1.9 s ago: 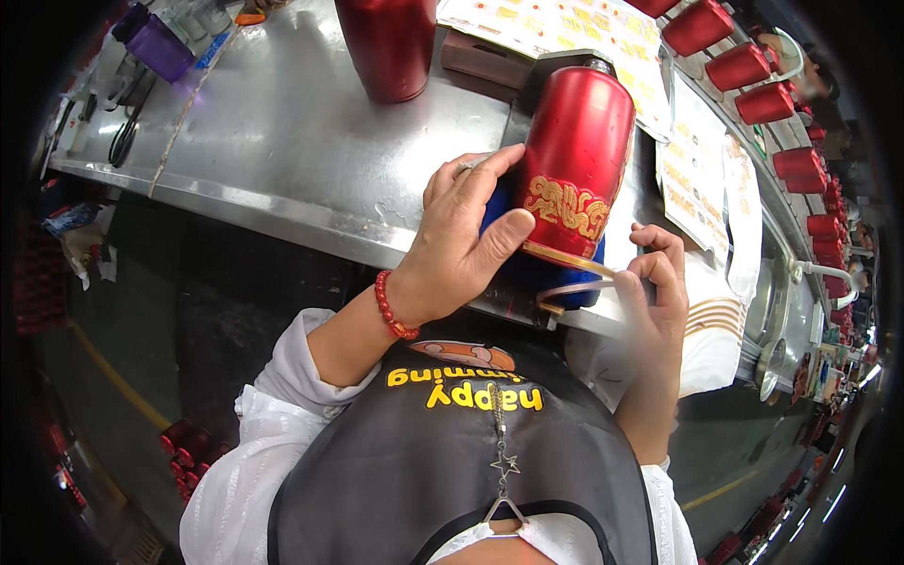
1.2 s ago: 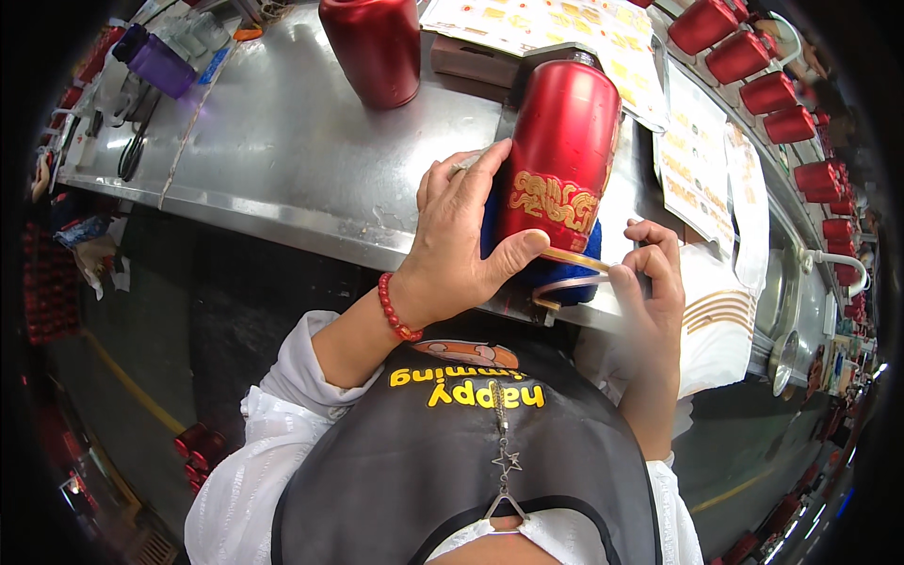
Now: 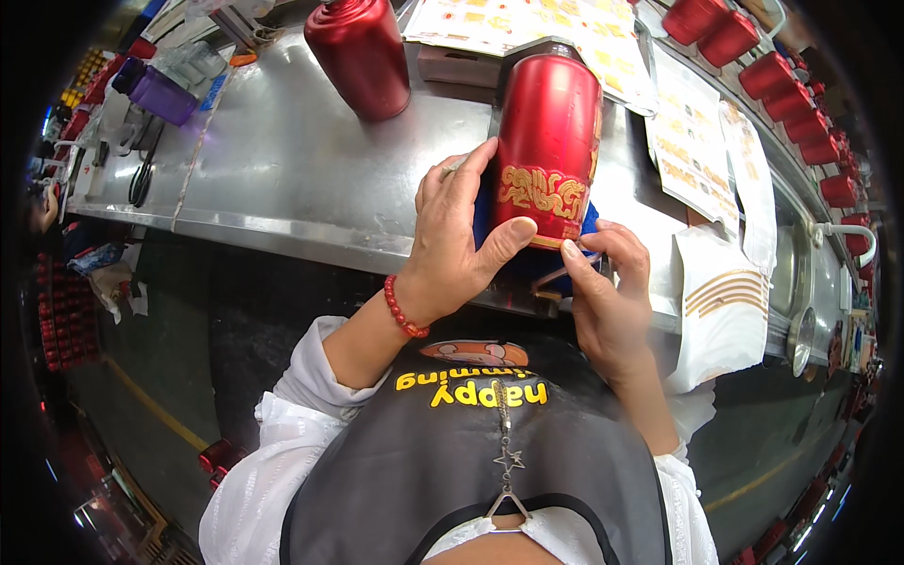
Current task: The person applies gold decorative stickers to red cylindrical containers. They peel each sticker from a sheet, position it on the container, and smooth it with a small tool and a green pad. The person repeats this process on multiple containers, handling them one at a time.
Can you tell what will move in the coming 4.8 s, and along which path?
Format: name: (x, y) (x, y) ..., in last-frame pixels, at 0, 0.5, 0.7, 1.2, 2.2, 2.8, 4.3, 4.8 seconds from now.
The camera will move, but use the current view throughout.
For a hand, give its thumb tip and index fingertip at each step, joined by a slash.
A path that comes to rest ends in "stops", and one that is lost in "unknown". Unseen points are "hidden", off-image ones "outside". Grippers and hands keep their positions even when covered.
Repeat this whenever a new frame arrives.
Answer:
gold strip sticker: (554, 244) (553, 245) (553, 247) (571, 252) (577, 250) (586, 253) (564, 246) (565, 245)
left hand: (534, 227)/(488, 146) (474, 260)/(493, 231) (530, 247)/(541, 172) (493, 260)/(518, 263) (507, 261)/(531, 261) (509, 258)/(534, 271) (495, 261)/(518, 269) (500, 260)/(523, 269)
right hand: (580, 286)/(559, 247) (582, 271)/(576, 236) (568, 263)/(584, 220) (602, 294)/(619, 285) (616, 266)/(624, 276) (616, 264)/(620, 275) (597, 255)/(603, 258) (589, 250)/(598, 254)

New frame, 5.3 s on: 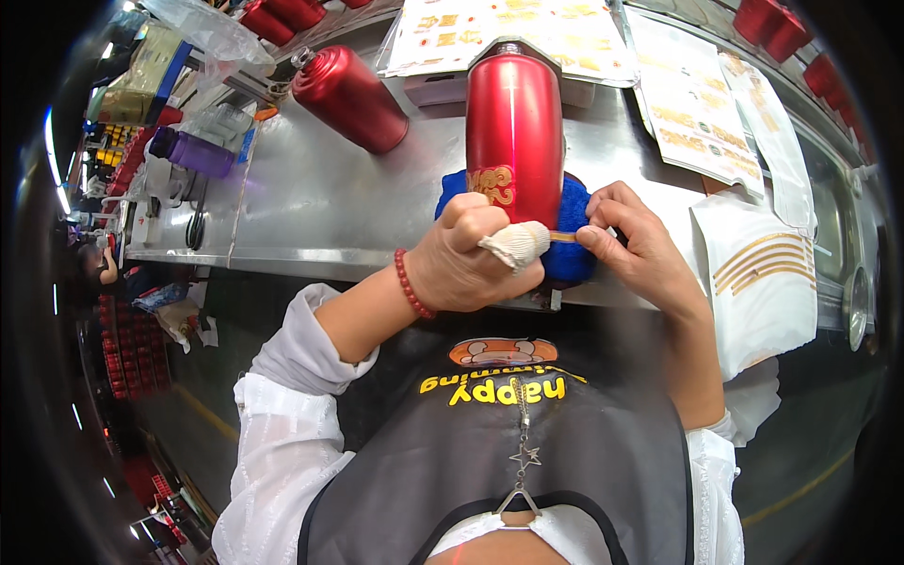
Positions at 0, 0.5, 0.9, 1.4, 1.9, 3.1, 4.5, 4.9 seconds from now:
gold strip sticker: (561, 236) (557, 236) (554, 234) (542, 235) (528, 237) (521, 237) (499, 235) (526, 237)
left hand: (504, 259)/(520, 264) (501, 263)/(521, 265) (509, 257)/(531, 258) (524, 257)/(543, 263) (503, 222)/(473, 152) (497, 242)/(497, 199) (512, 227)/(478, 155) (509, 231)/(482, 165)
right hand: (578, 237)/(593, 236) (572, 236)/(593, 235) (567, 237)/(580, 234) (575, 235)/(588, 232) (572, 272)/(554, 231) (568, 274)/(544, 233) (574, 275)/(554, 229) (578, 242)/(573, 234)

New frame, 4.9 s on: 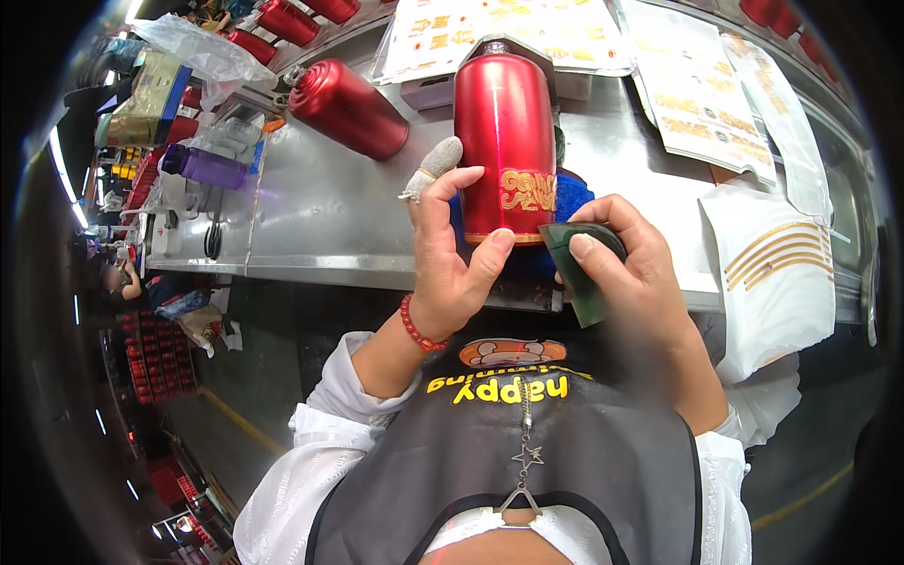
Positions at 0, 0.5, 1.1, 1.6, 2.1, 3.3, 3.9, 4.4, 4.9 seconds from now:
gold strip sticker: (523, 239) (481, 238) (520, 240) (491, 238) (488, 238) hidden (528, 237) (535, 237) (522, 240)
left hand: (506, 233)/(475, 169) (505, 232)/(484, 171) (493, 239)/(517, 226) (510, 237)/(510, 190) (508, 238)/(505, 185) (512, 267)/(535, 264) (502, 220)/(459, 144) (525, 226)/(478, 132) (483, 254)/(490, 227)
right hand: (575, 242)/(571, 234) (567, 244)/(563, 240) (572, 246)/(569, 241) (565, 247)/(561, 242) (559, 246)/(554, 240) (575, 239)/(570, 239) stops

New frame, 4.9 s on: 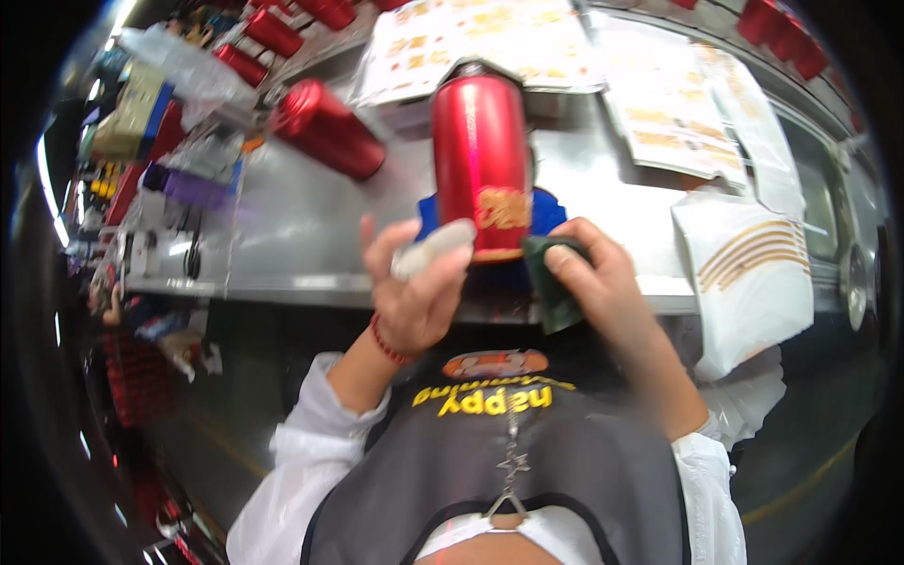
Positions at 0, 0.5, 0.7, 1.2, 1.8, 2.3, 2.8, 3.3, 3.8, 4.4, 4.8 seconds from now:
red bottle: (482, 165) (473, 166) (476, 171) (463, 187) (481, 175) (489, 175) (486, 166) (472, 159) (469, 167) (443, 159) (416, 161)
gold strip sticker: (497, 256) (492, 257) (481, 263) (471, 284) (486, 271) (492, 267) (488, 257) (470, 247) (457, 249) (439, 241) (427, 237)
dark green scraper pad: (551, 282) hidden hidden hidden hidden hidden (597, 98) hidden hidden (470, 91) (442, 92)
square gold character sticker: hidden hidden hidden hidden hidden hidden (532, 123) (460, 132) (450, 141) (440, 131) (415, 132)
left hand: (460, 271)/(466, 245) (456, 292)/(467, 275) (431, 268)/(417, 230) (419, 263)/(407, 222) (452, 292)/(420, 213) (497, 263)/(439, 183) (508, 261)/(430, 164) (502, 255)/(418, 151) (420, 159)/(412, 120) (456, 286)/(461, 246) (419, 285)/(402, 235)
right hand: (550, 252)/(545, 252) (685, 192)/(664, 157) (771, 145)/(751, 114) (762, 122)/(772, 133) (728, 92)/(733, 95) (694, 84)/(698, 80) (545, 108)/(565, 99) (465, 108)/(475, 92) (447, 113)/(459, 95) (437, 111)/(453, 93) (412, 115)/(427, 96)

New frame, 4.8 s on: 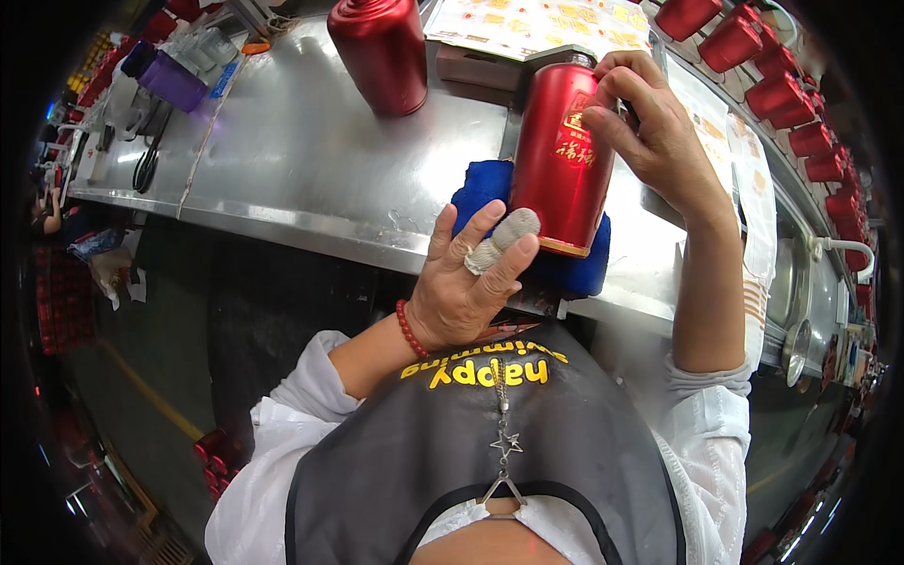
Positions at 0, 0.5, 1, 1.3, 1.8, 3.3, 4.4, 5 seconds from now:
red bottle: (564, 158) (577, 161) (542, 156) (537, 155) (543, 154) (563, 159) (575, 162) (572, 165)
gold strip sticker: (562, 247) (558, 253) (525, 248) (521, 246) (526, 248) (542, 252) (554, 252) (557, 258)
dark green scraper pad: (629, 116) (623, 119) hidden hidden hidden (639, 147) (649, 157) (602, 144)
square gold character sticker: (576, 130) (579, 146) (554, 141) (549, 142) (556, 140) (573, 144) (591, 153) (586, 166)
left hand: (515, 279)/(534, 235) (554, 181)/(548, 120) (544, 139)/(507, 80) (539, 139)/(505, 81) (547, 139)/(511, 82) (578, 177)/(520, 80) (583, 177)/(618, 122) (514, 221)/(533, 179)
right hand: (587, 115)/(604, 104) (589, 115)/(609, 103) (556, 178)/(564, 123) (556, 180)/(567, 124) (565, 180)/(578, 122) (623, 141)/(634, 110) (644, 138)/(649, 136) (591, 150)/(601, 130)

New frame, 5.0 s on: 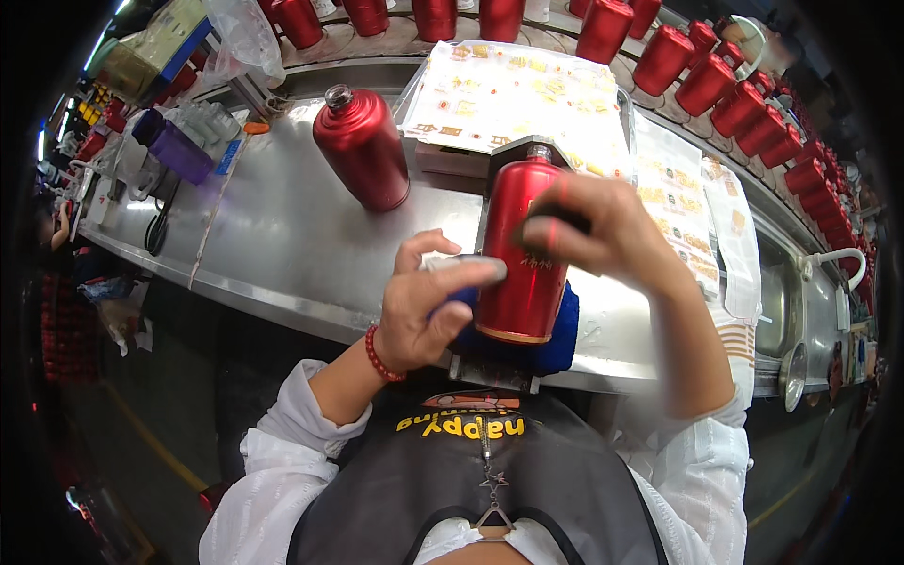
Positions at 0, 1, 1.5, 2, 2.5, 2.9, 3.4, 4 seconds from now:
red bottle: (523, 250) (306, 404) (288, 515) (233, 489) (219, 472) (203, 484) hidden hidden
gold strip sticker: (511, 336) (414, 411) hidden hidden hidden hidden hidden hidden
square gold character sticker: (535, 249) (357, 380) hidden hidden hidden hidden hidden hidden
red bottle: hidden hidden hidden hidden hidden hidden (519, 261) (514, 217)
left hand: (468, 306)/(488, 266) (249, 365)/(261, 340) (271, 507)/(270, 512) (220, 487)/(222, 495) (207, 473)/(210, 481) (212, 412)/(201, 414) (510, 227)/(522, 152) (508, 155)/(511, 148)
right hand: (538, 233)/(547, 212) (565, 36)/(568, 32) (529, 174)/(531, 158) (565, 207)/(572, 193) (576, 215)/(584, 200) (638, 163)/(633, 149) (593, 137)/(563, 151) (615, 101)/(609, 96)

